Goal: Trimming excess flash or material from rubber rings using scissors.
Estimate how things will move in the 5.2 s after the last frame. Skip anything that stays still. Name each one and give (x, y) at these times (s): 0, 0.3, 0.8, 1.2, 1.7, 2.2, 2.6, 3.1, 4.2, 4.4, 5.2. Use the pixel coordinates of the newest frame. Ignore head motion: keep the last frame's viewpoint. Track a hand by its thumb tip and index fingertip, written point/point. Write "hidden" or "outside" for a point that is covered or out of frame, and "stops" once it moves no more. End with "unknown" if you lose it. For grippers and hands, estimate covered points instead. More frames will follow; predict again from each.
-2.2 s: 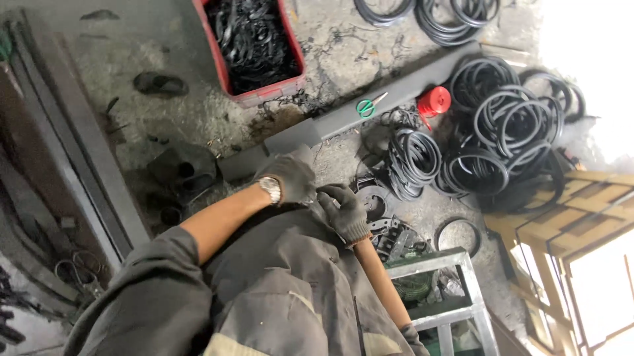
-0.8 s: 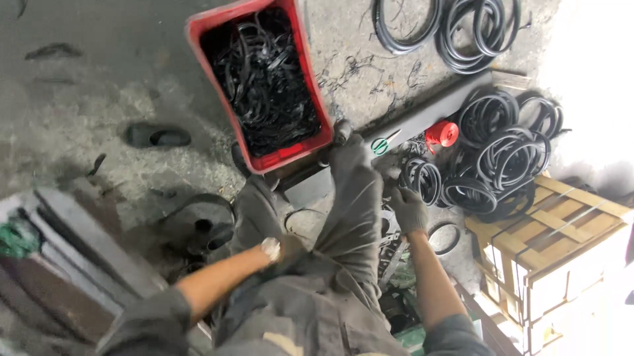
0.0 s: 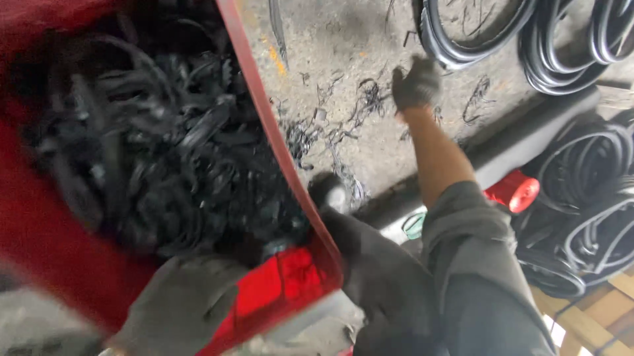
black rubber ring: (477, 18) (475, 23) (448, 75) (336, 270) (290, 332) (253, 330) (279, 312) (273, 296) (293, 307) (298, 300) (293, 297)
left hand: (215, 302)/(225, 283) (173, 301)/(182, 282) (206, 311)/(207, 292) (260, 354)/(246, 328) (281, 349)/(249, 334) (251, 334)/(247, 325) (282, 304)/(284, 295) (164, 239)/(181, 232) (269, 268)/(263, 263) (270, 255)/(263, 246) (255, 267)/(254, 253)
right hand: (395, 69)/(416, 55) (409, 40)/(437, 27) (464, 61)/(479, 61) (389, 312)/(369, 287) (303, 339)/(289, 318) (303, 302)/(307, 267) (288, 298)/(298, 279) (295, 302)/(300, 285) (300, 297)/(303, 281) (298, 286)/(304, 271) (313, 289)/(313, 273)

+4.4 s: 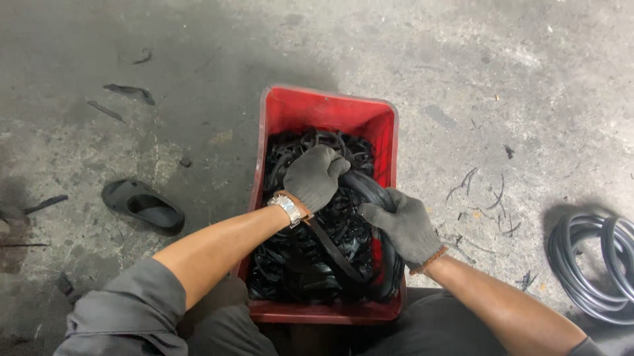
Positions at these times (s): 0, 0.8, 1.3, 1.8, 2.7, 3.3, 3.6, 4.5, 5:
black rubber ring: (355, 232) (352, 222) (353, 235) (357, 242) (370, 202) (355, 188) (351, 220) (402, 181) (383, 186)
left hand: (347, 162)/(340, 162) (330, 164)/(332, 159) (349, 169)/(338, 170) (370, 197)/(359, 194) (311, 148)/(302, 159) (316, 125)/(318, 123) (371, 158)/(360, 156) (298, 148)/(297, 142) (309, 134)/(324, 137)
right hand: (362, 209)/(369, 209) (379, 214)/(381, 207) (357, 215)/(361, 211) (354, 217)/(366, 212) (417, 199)/(418, 192) (384, 213)/(379, 209) (354, 207)/(358, 207) (467, 217)/(454, 200) (438, 219)/(432, 213)

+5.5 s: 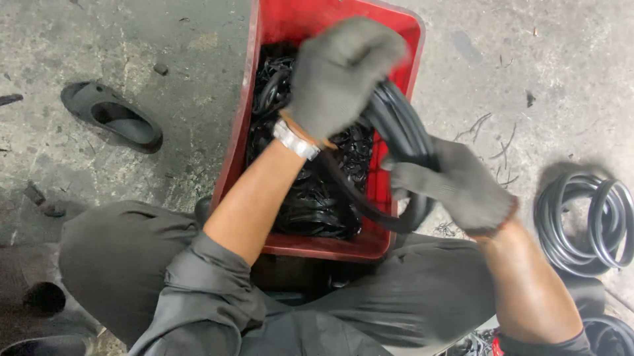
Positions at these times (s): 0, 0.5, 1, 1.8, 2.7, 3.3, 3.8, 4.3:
black rubber ring: (378, 153) (409, 134) (408, 114) (421, 116) (456, 121) (463, 112) (476, 131) (445, 115)
left hand: (397, 52)/(396, 49) (283, 67)/(280, 72) (361, 82)/(380, 97) (327, 194)/(337, 188) (372, 206)/(377, 200) (279, 105)/(266, 98) (344, 152)/(340, 145) (336, 155)/(339, 158)
right hand: (402, 173)/(394, 157) (465, 157)/(449, 161) (464, 142)/(444, 145) (519, 69)/(497, 89) (592, 108)/(542, 115) (609, 139)/(608, 148) (594, 132)/(562, 159) (614, 115)/(570, 114)

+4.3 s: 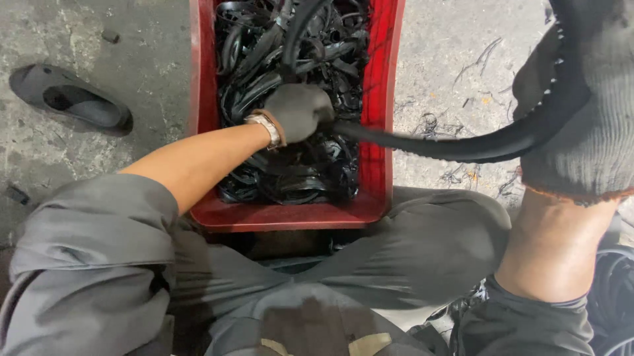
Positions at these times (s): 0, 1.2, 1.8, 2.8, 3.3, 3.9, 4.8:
black rubber ring: (436, 59) (405, 86) (384, 86) (376, 103) (381, 90) (378, 98) (352, 127)
left hand: (323, 121)/(328, 124) (309, 30)/(308, 34) (345, 93)/(316, 95) (323, 88)/(318, 92) outside/(293, 8) (283, 94)/(246, 87) (353, 49)/(393, 73)
right hand: outside/(583, 37) (454, 35)/(447, 63) (416, 45)/(410, 71) (378, 83)/(391, 99) (402, 72)/(422, 94) (398, 76)/(415, 97) outside/(608, 190)

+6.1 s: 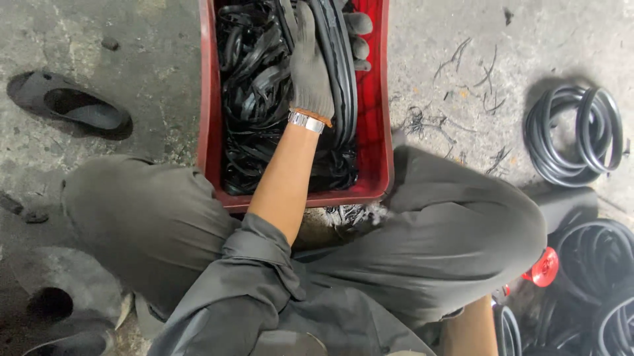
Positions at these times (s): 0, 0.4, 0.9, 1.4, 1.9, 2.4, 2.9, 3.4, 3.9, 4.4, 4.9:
black rubber ring: (325, 64) (315, 54) (291, 24) outside (315, 9) (324, 23) (327, 45) (337, 61) (336, 66) (334, 60) (322, 32)
green-handled scissors: hidden (518, 154) (379, 138) (381, 132) (369, 141) (364, 145) (367, 138) (369, 134) (365, 127) (366, 121) (356, 98)
left hand: (299, 8)/(345, 2) (298, 15)/(351, 3) outside outside outside outside (310, 2)/(332, 4) (329, 36)/(330, 20) (328, 41)/(324, 21) (328, 31)/(329, 14) outside
right hand: (490, 193)/(490, 190) (517, 163)/(516, 157) (380, 143)/(385, 130) (381, 137)/(386, 122) (364, 146)/(381, 126) (353, 152)/(372, 132) (353, 144)/(375, 124) (359, 140)/(379, 120) (354, 135)/(374, 113) (355, 129)/(375, 109) (347, 106)/(364, 91)

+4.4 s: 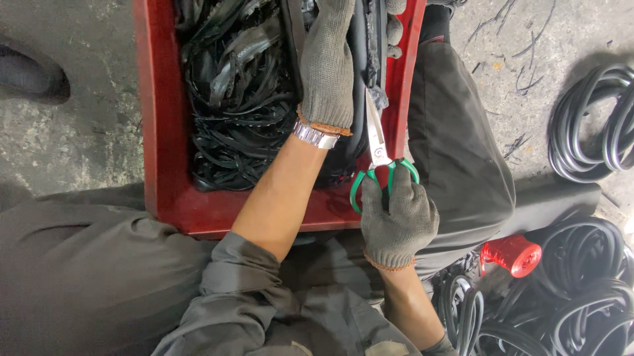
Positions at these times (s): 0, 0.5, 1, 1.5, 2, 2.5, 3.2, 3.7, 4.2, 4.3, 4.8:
black rubber ring: (352, 69) (349, 67) (321, 76) (340, 82) (358, 77) (355, 81) (359, 78) (360, 77) (355, 82) stops
green-handled scissors: (379, 159) (376, 140) (384, 136) (374, 179) (370, 184) (370, 170) (376, 172) (377, 157) (382, 164) (381, 172) (384, 167)
left hand: (350, 25)/outside outside/(373, 8) outside/(339, 27) outside (338, 1)/(372, 7) outside/(351, 6) (329, 10)/(347, 10) (337, 19)/(339, 18) (328, 8)/(354, 11) (332, 16)/(355, 21) (344, 14)/(369, 13)
right hand: (367, 179)/(398, 164) (365, 165)/(391, 148) (391, 156)/(374, 148) (373, 195)/(376, 183) (356, 204)/(391, 185) (353, 187)/(387, 169) (363, 191)/(396, 171) (362, 178)/(396, 161) (372, 182)/(400, 164) (369, 191)/(399, 170) (371, 189)/(402, 173)

